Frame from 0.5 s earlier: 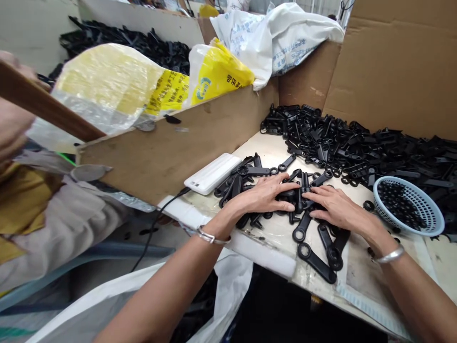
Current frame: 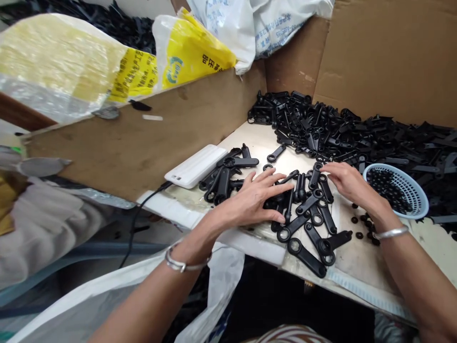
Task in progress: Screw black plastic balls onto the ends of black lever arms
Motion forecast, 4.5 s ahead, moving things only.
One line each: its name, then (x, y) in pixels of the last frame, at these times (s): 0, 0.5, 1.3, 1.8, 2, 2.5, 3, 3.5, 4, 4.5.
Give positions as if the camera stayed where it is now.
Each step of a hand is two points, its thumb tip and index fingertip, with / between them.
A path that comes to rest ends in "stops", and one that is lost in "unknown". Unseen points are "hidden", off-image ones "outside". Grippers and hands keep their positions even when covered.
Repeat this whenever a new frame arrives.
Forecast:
black lever arm: hidden (327, 183) (406, 261) (413, 261) (413, 261) (403, 253) (410, 265) (419, 282) stops
black lever arm: (307, 257) (313, 262) (356, 272) (388, 286) (389, 284) (394, 274) stops
black lever arm: (336, 242) (336, 242) (336, 242) (336, 242) (336, 242) (348, 237) (352, 233) (377, 262) (380, 270) (380, 270)
black lever arm: (318, 242) (318, 242) (318, 242) (318, 242) (318, 242) (318, 242) (318, 242) (318, 242) (318, 242) (339, 255)
left hand: (286, 221)/(294, 191) (301, 251)/(303, 257) (349, 277)/(346, 283) (395, 301)/(388, 304) (386, 306)/(393, 301) (342, 245)/(343, 243) (345, 242)/(347, 250) (388, 307)/(383, 286) (371, 301)/(370, 279) (345, 297)/(357, 284)
right hand: (328, 176)/(315, 174) (339, 185)/(337, 185) (408, 279)/(410, 268) (396, 286)/(389, 261) (401, 278)/(390, 262) (403, 257)/(393, 244) (413, 289)/(403, 271) (419, 304)/(413, 287) (420, 309)/(414, 286) (437, 314)/(430, 294)

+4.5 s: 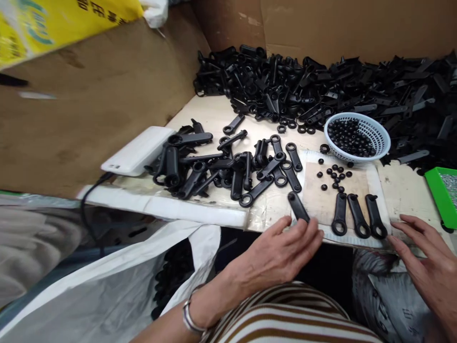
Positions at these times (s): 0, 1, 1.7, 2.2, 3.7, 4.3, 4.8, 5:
black lever arm: (298, 208) (326, 210) stops
black lever arm: (291, 175) (289, 172) (280, 181) (301, 212) (301, 205) stops
black lever arm: (294, 157) (294, 157) (291, 154) (409, 210) (388, 230) (384, 217) (383, 212) (383, 212)
small black plastic ball: hidden hidden hidden hidden hidden hidden (358, 173) (400, 186)
left hand: (305, 242)/(319, 230) (295, 196)/(304, 192) (272, 187)/(284, 179) (297, 188)/(303, 197) (374, 239)/(378, 233) (368, 242)/(372, 243) (360, 240)/(365, 237) (368, 244)/(373, 241)
right hand: (392, 239)/(390, 225) (388, 236)/(384, 221) (300, 162)/(303, 167) (413, 189)/(401, 190) (390, 210)/(380, 209) (383, 195)/(375, 191) (362, 176)/(356, 175) (401, 187)/(394, 178)

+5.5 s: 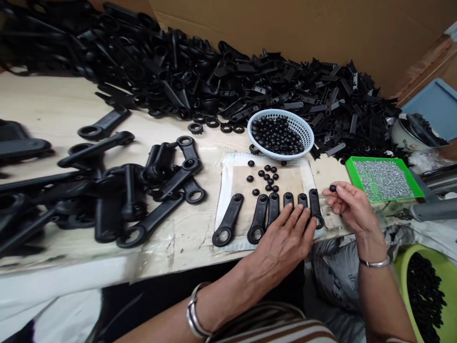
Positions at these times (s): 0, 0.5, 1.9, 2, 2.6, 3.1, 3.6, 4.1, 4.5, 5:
small black plastic ball: (333, 188) (332, 193) (314, 192) (313, 192) hidden hidden hidden hidden hidden hidden
small black plastic ball: hidden hidden hidden hidden hidden (318, 193) (316, 196) (307, 195) hidden hidden
left hand: (303, 238)/(314, 221) (310, 239)/(320, 221) (317, 235)/(322, 224) (317, 235)/(323, 223) (315, 240)/(322, 226) stops
right hand: (335, 187)/(332, 187) (333, 196)/(331, 187) (315, 195)/(313, 193) (314, 194)/(311, 186) (292, 172)/(286, 173) (316, 199)/(315, 188) (315, 200)/(312, 194) (310, 198)/(307, 200) stops

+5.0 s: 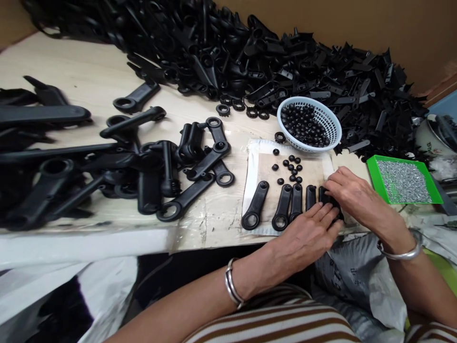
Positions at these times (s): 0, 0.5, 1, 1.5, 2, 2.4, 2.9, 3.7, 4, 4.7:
small black plastic ball: hidden hidden hidden (317, 172) (316, 186) (315, 188) hidden hidden hidden hidden
small black plastic ball: hidden hidden hidden hidden hidden hidden hidden (316, 178) (310, 183) (303, 185)
left hand: (331, 232)/(340, 221) (333, 232)/(340, 222) (329, 233)/(336, 219) (316, 229)/(324, 217) (317, 227)/(323, 216) (316, 228)/(323, 216) (317, 228)/(324, 216) (303, 226)/(308, 215) stops
right hand: (333, 194)/(326, 194) (330, 193)/(325, 194) (310, 180)/(310, 184) (315, 175)/(307, 171) (316, 187)/(315, 184) (316, 189)/(317, 192) (312, 175)/(307, 169) (318, 183)/(315, 175) (314, 188)/(305, 183) (306, 188)/(297, 184)

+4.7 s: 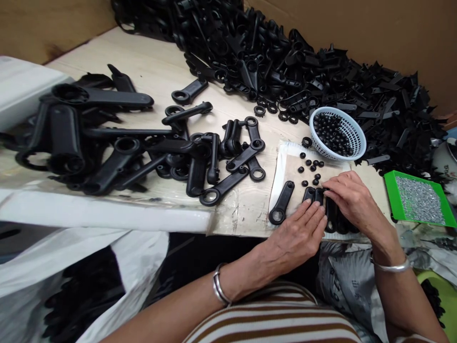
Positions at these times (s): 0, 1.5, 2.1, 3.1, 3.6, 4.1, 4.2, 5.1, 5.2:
right hand: (327, 193)/(319, 188) (329, 195)/(324, 189) (330, 192)/(327, 187) (326, 191)/(327, 200) (322, 193)/(319, 191) (328, 194)/(321, 189) (326, 193)/(319, 193) (338, 174)/(326, 167) (333, 171)/(321, 163)

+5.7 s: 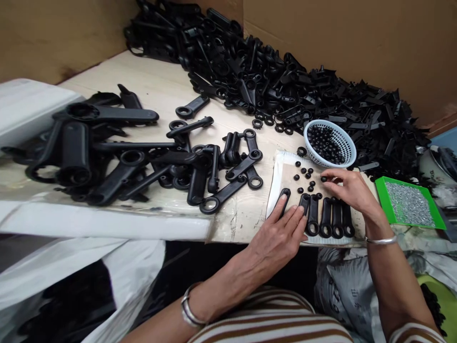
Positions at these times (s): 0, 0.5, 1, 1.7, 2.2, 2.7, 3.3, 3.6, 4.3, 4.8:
small black plastic ball: (323, 178) (334, 191) (319, 200) (308, 196) (309, 196) (309, 196) (313, 192) (309, 197) stops
right hand: (325, 182)/(319, 177) (334, 198)/(327, 185) (323, 205)/(315, 198) (310, 199)/(306, 195) (310, 198)/(308, 197) (311, 200)/(310, 203) (315, 197)/(308, 192) (311, 200)/(306, 196) (309, 200)/(310, 204) (310, 200)/(307, 203)

